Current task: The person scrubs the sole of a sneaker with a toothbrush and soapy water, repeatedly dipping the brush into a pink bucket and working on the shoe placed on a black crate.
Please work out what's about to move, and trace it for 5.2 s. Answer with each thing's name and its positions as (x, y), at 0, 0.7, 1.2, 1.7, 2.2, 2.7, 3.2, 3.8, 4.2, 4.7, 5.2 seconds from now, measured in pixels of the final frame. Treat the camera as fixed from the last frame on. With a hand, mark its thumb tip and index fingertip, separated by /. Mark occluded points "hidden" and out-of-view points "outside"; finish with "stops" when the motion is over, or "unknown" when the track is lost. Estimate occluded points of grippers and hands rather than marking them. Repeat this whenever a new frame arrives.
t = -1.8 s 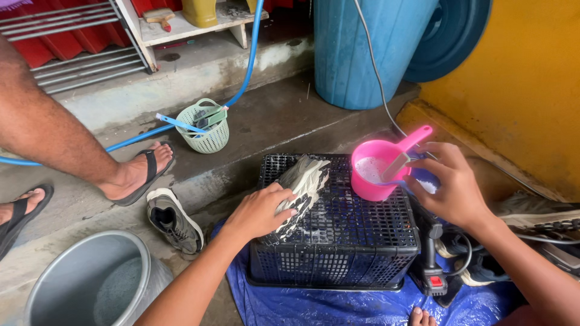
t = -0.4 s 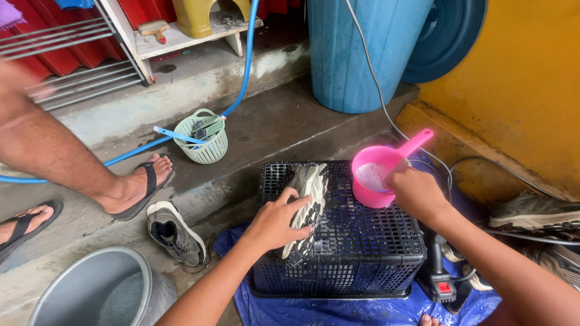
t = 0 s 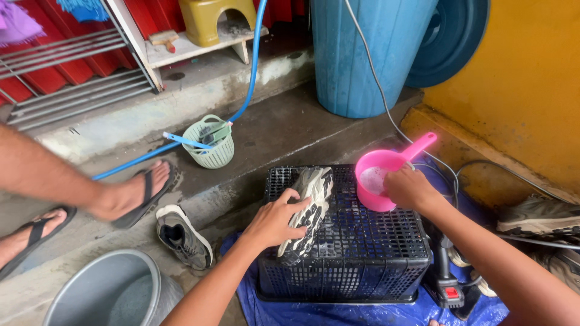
blue double-ended scrub brush: (412, 186) (407, 175) (409, 177) (409, 172) (415, 177) (373, 215) (371, 222) (373, 220) (375, 215) (370, 219) (370, 220)
left hand: (303, 231)/(311, 201) (301, 230)/(308, 201) (303, 231)/(308, 201) (303, 231)/(307, 203) (301, 229)/(305, 192) (304, 221)/(310, 190) (310, 229)/(313, 187) (305, 245)/(313, 189) stops
right hand: (389, 193)/(393, 192) (404, 186)/(398, 180) (403, 187)/(396, 182) (398, 183)/(391, 182) (400, 186)/(400, 182) (361, 221)/(354, 210) (335, 211)/(335, 210) (323, 219)/(318, 213) (326, 208)/(324, 204) (320, 217)/(315, 214) (321, 222)/(315, 215)

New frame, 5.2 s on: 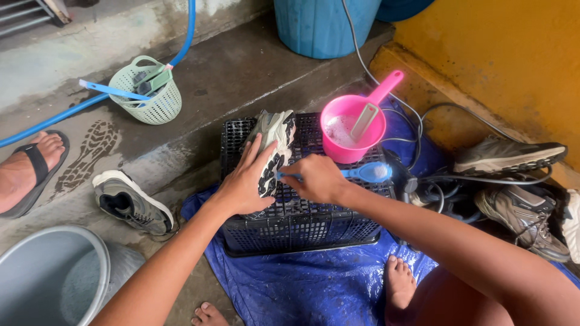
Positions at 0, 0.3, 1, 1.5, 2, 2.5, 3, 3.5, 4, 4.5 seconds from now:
blue double-ended scrub brush: (337, 173) (338, 170) (340, 170) (337, 189) (333, 194) (334, 192) (334, 192) (332, 187) (335, 184) (336, 184)

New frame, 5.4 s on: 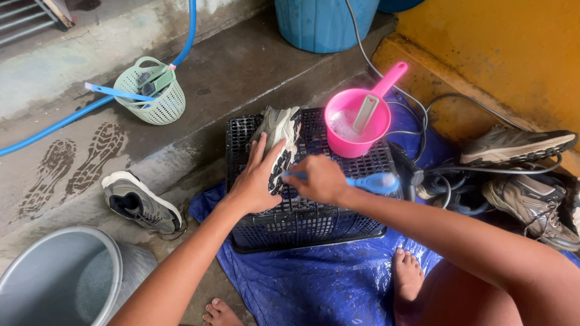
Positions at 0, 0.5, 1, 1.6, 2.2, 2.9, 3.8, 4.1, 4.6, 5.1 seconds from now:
blue double-ended scrub brush: (344, 181) (345, 187) (346, 175) (346, 173) (344, 173) (344, 173) (392, 111) (393, 120) (346, 169) (342, 172)
left hand: (278, 199)/(284, 140) (280, 195)/(284, 140) (285, 188)/(285, 141) (285, 190)/(287, 132) (286, 190)/(283, 131) (282, 189)/(283, 131) (276, 186)/(285, 134) (273, 179)/(283, 133) stops
right hand: (287, 180)/(286, 173) (290, 183)/(287, 177) (293, 172)/(290, 168) (292, 165)/(292, 158) (288, 167)/(285, 163) (292, 164)/(291, 157) (353, 127)/(356, 117) (349, 132)/(348, 132) (295, 151)/(293, 149) (291, 155)/(291, 151)

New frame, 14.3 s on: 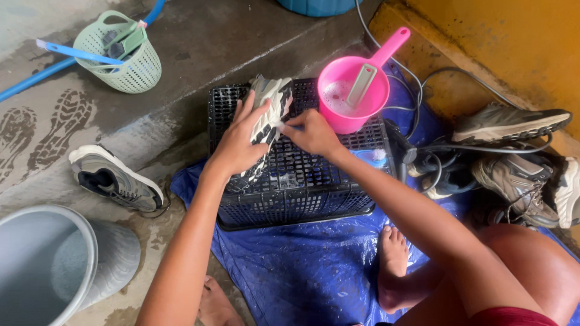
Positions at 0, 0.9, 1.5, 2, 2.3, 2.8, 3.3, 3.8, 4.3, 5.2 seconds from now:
blue double-ended scrub brush: (335, 148) (336, 148) (340, 145) (329, 152) (329, 140) (333, 133) (333, 131) (335, 134) stops
right hand: (279, 131)/(281, 127) (280, 129)/(281, 126) (292, 127)/(296, 125) (279, 139)/(276, 132) (283, 141)/(271, 133) (288, 141)/(276, 131) (296, 140)/(284, 132) (293, 137)/(274, 127) (291, 136)/(274, 128) (286, 128)/(285, 122)

